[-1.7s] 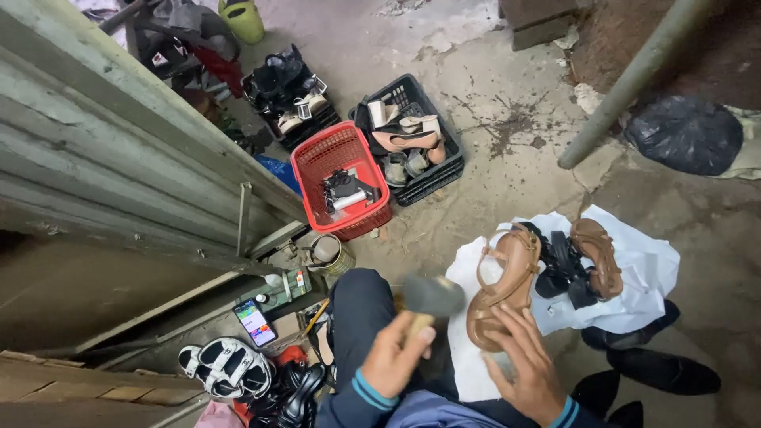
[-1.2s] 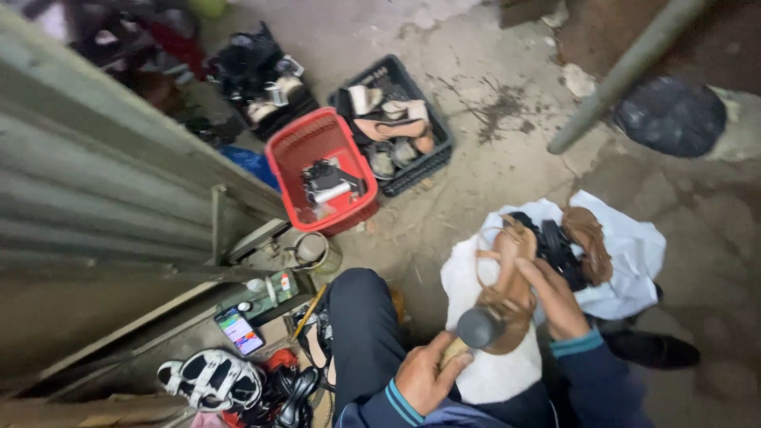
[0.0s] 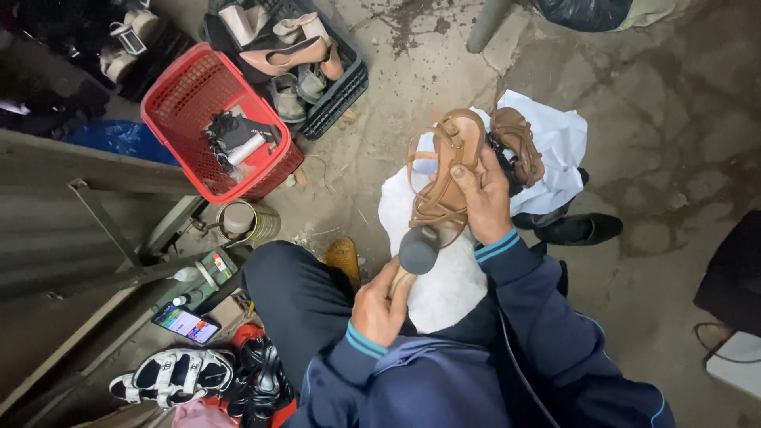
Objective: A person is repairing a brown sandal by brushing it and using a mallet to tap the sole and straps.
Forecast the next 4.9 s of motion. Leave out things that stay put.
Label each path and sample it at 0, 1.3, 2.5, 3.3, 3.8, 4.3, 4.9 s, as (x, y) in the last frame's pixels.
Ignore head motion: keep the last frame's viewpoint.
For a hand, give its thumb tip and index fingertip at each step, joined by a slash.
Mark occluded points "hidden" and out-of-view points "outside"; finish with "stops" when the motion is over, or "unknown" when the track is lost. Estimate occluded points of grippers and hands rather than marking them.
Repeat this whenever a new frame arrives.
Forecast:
brown strappy sandal: (447, 176) (438, 189) (441, 227) (439, 238) (434, 242) (430, 243) (434, 260)
rubber mallet with wooden handle: (415, 258) (406, 222) (400, 237) (397, 233) (365, 223) (375, 200) (410, 226)
left hand: (409, 276)/(406, 255) (402, 243)/(397, 235) (400, 250)/(408, 241) (392, 253)/(400, 255) (369, 247)/(376, 256) (372, 229)/(372, 246) (396, 248)/(400, 227)
right hand: (447, 164)/(461, 132) (440, 164)/(440, 146) (429, 159)/(417, 150) (449, 147)/(410, 177) (443, 148)/(404, 175) (432, 151)/(401, 174) (426, 149)/(396, 176)

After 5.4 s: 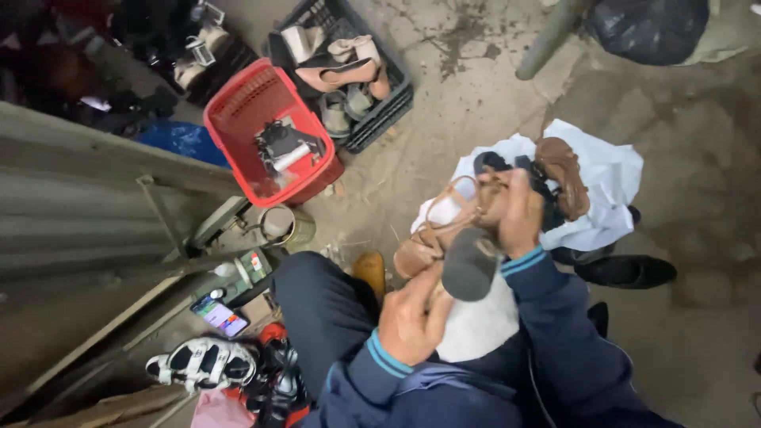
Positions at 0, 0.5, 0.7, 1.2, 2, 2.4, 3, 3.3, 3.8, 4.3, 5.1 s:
brown strappy sandal: (449, 228) (455, 225) (462, 223) (459, 229) (500, 253) (510, 269) (509, 265) (509, 264) (509, 266) (485, 256) (462, 245)
rubber mallet with wooden handle: (466, 270) (449, 263) (443, 264) (421, 253) (427, 254) (415, 257) (430, 228) (445, 227) (444, 217) (423, 212) (436, 233)
left hand: (444, 292)/(442, 261) (441, 283)/(438, 266) (434, 285)/(434, 263) (414, 276)/(414, 292) (420, 276)/(422, 263) (413, 280)/(415, 263) (424, 251)/(415, 255) (435, 250)/(430, 247) (432, 246)/(429, 217) (413, 235)/(411, 215) (422, 254)/(425, 238)
right hand: (520, 174)/(487, 177) (499, 216)/(498, 210) (494, 238)/(499, 235) (479, 239)/(484, 229) (525, 280)/(530, 262) (540, 287)/(545, 277) (544, 289)/(537, 257) (544, 282)/(538, 249) (514, 308)/(551, 262) (492, 296)/(520, 251) (464, 280)/(485, 240)

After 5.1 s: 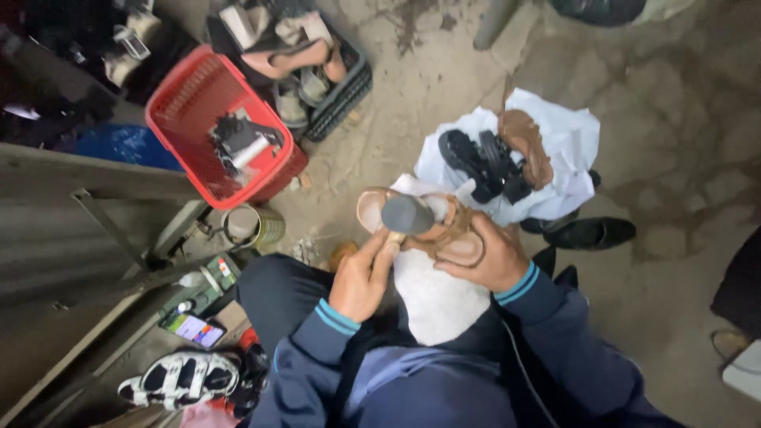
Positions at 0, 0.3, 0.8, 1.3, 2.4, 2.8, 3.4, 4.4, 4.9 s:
brown strappy sandal: (433, 229) (437, 225) (426, 219) (429, 225) (409, 207) (401, 205) (407, 213) (398, 211) (394, 210)
rubber mallet with wooden handle: (404, 221) (409, 223) (415, 236) (384, 241) (371, 228) (398, 231) (385, 231) (400, 237) (420, 235)
left hand: (392, 245)/(394, 228) (396, 245)/(398, 231) (403, 266)/(402, 248) (380, 270)/(388, 286) (370, 257)/(375, 278) (393, 259)/(390, 245) (382, 256)/(386, 250) (394, 260)/(398, 253) (412, 260)/(410, 257)
right hand: (438, 265)/(455, 222) (439, 263)/(458, 218) (441, 266)/(464, 220) (440, 269)/(455, 212) (423, 250)/(433, 193) (422, 250)/(430, 200) (425, 256)/(424, 204) (421, 255)/(431, 210) (419, 250)/(426, 203)

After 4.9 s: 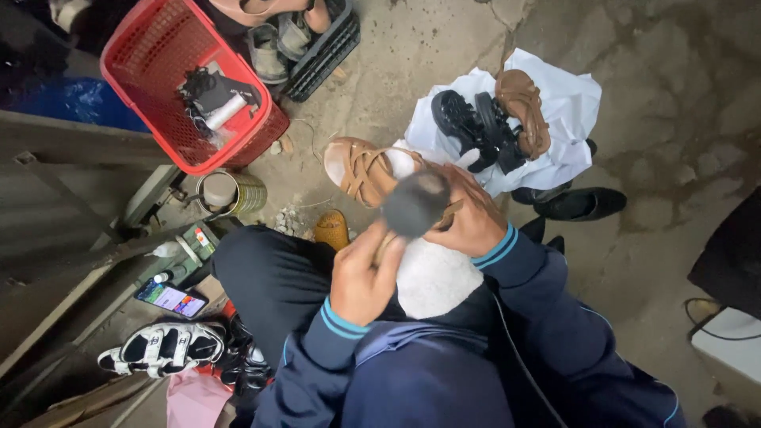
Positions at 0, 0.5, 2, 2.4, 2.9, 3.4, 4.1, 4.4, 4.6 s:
brown strappy sandal: (383, 181) (390, 175) (441, 193) (466, 207) (462, 210) (471, 218) (419, 181) (414, 175) (413, 169)
rubber mallet with wooden handle: (411, 210) (421, 246) (384, 219) (369, 237) (393, 206) (383, 189) (261, 250) (308, 271) (296, 247)
left hand: (402, 238)/(399, 234) (401, 269)/(410, 243) (384, 238)/(373, 222) (358, 258)/(374, 262) (389, 229)/(380, 209) (376, 222)/(386, 218) (269, 270)/(266, 263) (319, 294)/(312, 285) (301, 273)/(298, 254)
right hand: (409, 224)/(418, 174) (420, 214)/(430, 169) (447, 244)/(480, 199) (464, 265)/(500, 221) (474, 256)/(498, 211) (478, 259)/(502, 208) (418, 238)/(455, 197) (416, 230)/(454, 182) (418, 227)/(454, 179)

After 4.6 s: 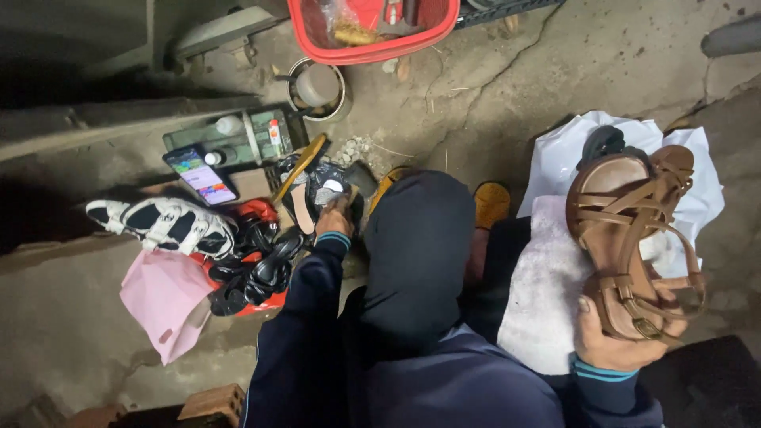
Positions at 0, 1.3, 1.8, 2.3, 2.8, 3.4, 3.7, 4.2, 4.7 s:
brown strappy sandal: (622, 247) (612, 261) (613, 290) (647, 368) (647, 354) (657, 339) (671, 318) (675, 317) (669, 335)
rubber mallet with wooden handle: (357, 190) hidden hidden hidden (331, 246) stops
yellow wooden shoe brush: (300, 168) (324, 182) (356, 220) (635, 297) (651, 266) (644, 330) (656, 354) (660, 357) (589, 315)
left hand: (345, 216)/(349, 194) (337, 200)/(322, 201) (392, 240)/(326, 205) (614, 319)/(640, 269) (627, 287)/(655, 237) (616, 347)/(644, 304) (627, 372)/(652, 325) (625, 370)/(662, 337) (566, 332)/(575, 273)
right hand: (583, 303)/(684, 300) (547, 289)/(627, 279) (560, 315)/(615, 294) (593, 385)/(637, 354) (591, 377)/(657, 351) (592, 357)/(662, 332) (596, 343)/(659, 325) (592, 338)/(660, 314) (607, 358)/(673, 326)

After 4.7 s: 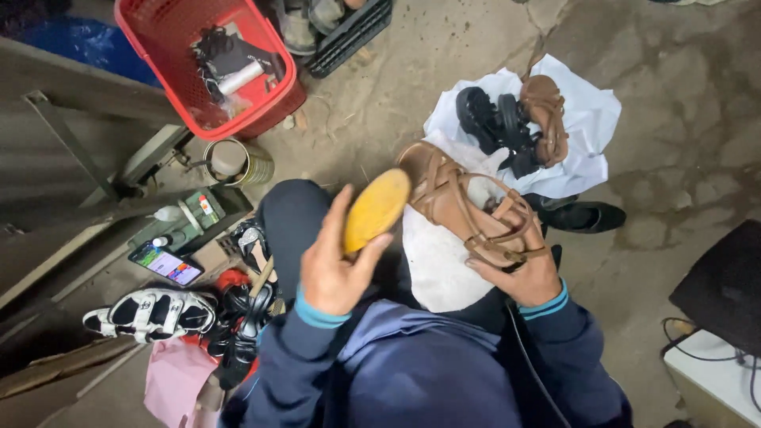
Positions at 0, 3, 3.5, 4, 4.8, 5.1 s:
brown strappy sandal: (467, 204) (450, 203) (450, 203) (450, 203) (469, 194) (466, 193)
yellow wooden shoe brush: (375, 210) (341, 239) (341, 239) (328, 245) (439, 197) (462, 212)
right hand: (469, 255)/(500, 203) (620, 141)/(709, 61) (582, 317)/(706, 217) (473, 270)/(545, 196) (464, 246)/(505, 198) (466, 248)/(503, 203)

